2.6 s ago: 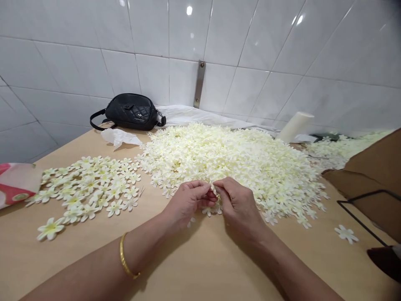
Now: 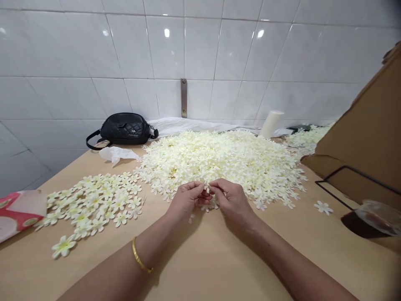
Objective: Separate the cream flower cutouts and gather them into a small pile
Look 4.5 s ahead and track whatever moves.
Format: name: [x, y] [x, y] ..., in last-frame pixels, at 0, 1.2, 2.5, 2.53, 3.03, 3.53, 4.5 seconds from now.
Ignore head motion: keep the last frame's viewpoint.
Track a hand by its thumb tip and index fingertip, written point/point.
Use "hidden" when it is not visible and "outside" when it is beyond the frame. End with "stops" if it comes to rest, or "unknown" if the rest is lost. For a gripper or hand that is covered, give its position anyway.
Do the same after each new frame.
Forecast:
right hand: [214, 188]/[207, 192] [213, 190]/[206, 193] [233, 176]/[230, 178] [233, 175]/[230, 178] [240, 165]/[237, 168] [232, 167]/[227, 162] unknown

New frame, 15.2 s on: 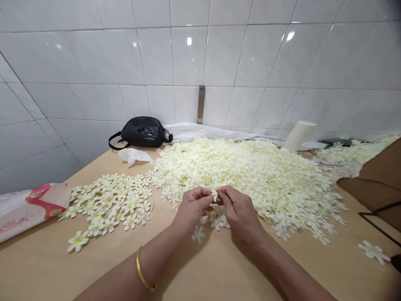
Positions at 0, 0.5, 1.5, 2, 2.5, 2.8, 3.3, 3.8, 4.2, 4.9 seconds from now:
small bunch of cream flower cutouts: [214, 195] [215, 195] [216, 193] [211, 191] [211, 190] [210, 191] [214, 196] [217, 195] [210, 187] [209, 189]
cream flower cutout: hidden hidden hidden hidden [245, 164] [222, 186] [217, 198] [220, 195] [227, 188] [236, 189]
left hand: [217, 197]/[214, 198] [216, 196]/[214, 197] [218, 197]/[216, 199] [210, 191]/[208, 193] [210, 189]/[209, 194] [211, 191]/[210, 197] [215, 193]/[215, 199] [217, 194]/[216, 198] [209, 187]/[207, 190] [208, 189]/[207, 192]
right hand: [222, 195]/[215, 199] [222, 196]/[218, 203] [223, 196]/[220, 202] [248, 179]/[245, 185] [251, 164]/[248, 165] [230, 189]/[226, 188] [224, 197]/[220, 205] [224, 194]/[223, 203] [230, 190]/[230, 196] [242, 188]/[241, 194]

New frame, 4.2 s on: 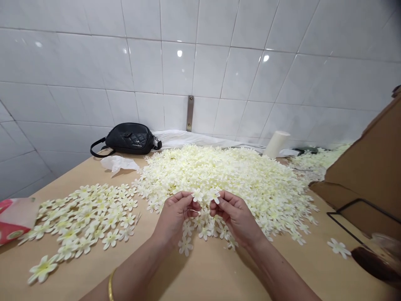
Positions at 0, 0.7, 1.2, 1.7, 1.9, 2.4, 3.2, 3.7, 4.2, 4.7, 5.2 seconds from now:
small bunch of cream flower cutouts: [197, 196] [197, 198] [199, 202] [200, 201] [202, 202] [205, 207] [206, 209] [204, 214] [206, 214] [205, 210] [206, 208]
cream flower cutout: [214, 196] [222, 197] hidden hidden hidden hidden hidden hidden hidden hidden hidden
cream flower cutout: hidden [233, 243] [232, 243] [236, 215] [229, 206] [209, 207] [211, 210] [209, 213] [207, 215] [208, 214] [211, 210]
left hand: [196, 196]/[194, 199] [196, 197]/[194, 201] [199, 200]/[198, 203] [199, 200]/[200, 206] [201, 203]/[201, 208] [205, 207]/[205, 208] [206, 209]/[205, 210] [206, 212]/[206, 212] [208, 209]/[204, 218] [207, 204]/[206, 219] [207, 203]/[205, 218]
right hand: [216, 198]/[216, 204] [227, 196]/[227, 201] [232, 230]/[229, 232] [237, 212]/[239, 216] [230, 205]/[233, 208] [213, 204]/[212, 211] [219, 205]/[220, 210] [217, 207]/[217, 216] [213, 211]/[213, 221] [212, 208]/[217, 223] [218, 211]/[214, 215]

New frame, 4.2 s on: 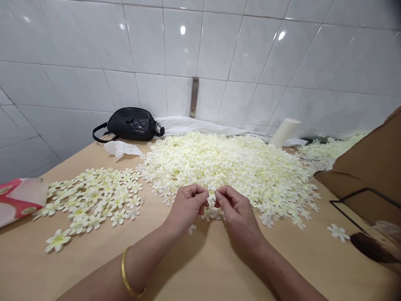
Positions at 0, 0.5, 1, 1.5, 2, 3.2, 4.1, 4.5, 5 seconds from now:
small bunch of cream flower cutouts: [210, 197] [210, 194] [211, 192] [209, 193] [205, 199] [203, 191] [192, 197] [193, 195] [202, 187]
cream flower cutout: [212, 198] [213, 197] [216, 193] [214, 193] [219, 193] [205, 191] hidden hidden hidden
cream flower cutout: hidden hidden hidden hidden hidden hidden [211, 151] [195, 195] [208, 188]
left hand: [213, 193]/[208, 201] [212, 188]/[210, 202] [212, 187]/[210, 201] [211, 191]/[206, 196] [211, 185]/[211, 199] [207, 184]/[203, 192] [201, 181]/[201, 190] [186, 171]/[198, 183] [202, 182]/[202, 187]
right hand: [217, 195]/[217, 204] [216, 192]/[221, 206] [223, 195]/[218, 198] [222, 190]/[215, 188] [222, 191]/[224, 199] [219, 200]/[206, 194] [214, 149]/[212, 154] [205, 191]/[200, 190] [217, 189]/[213, 194]

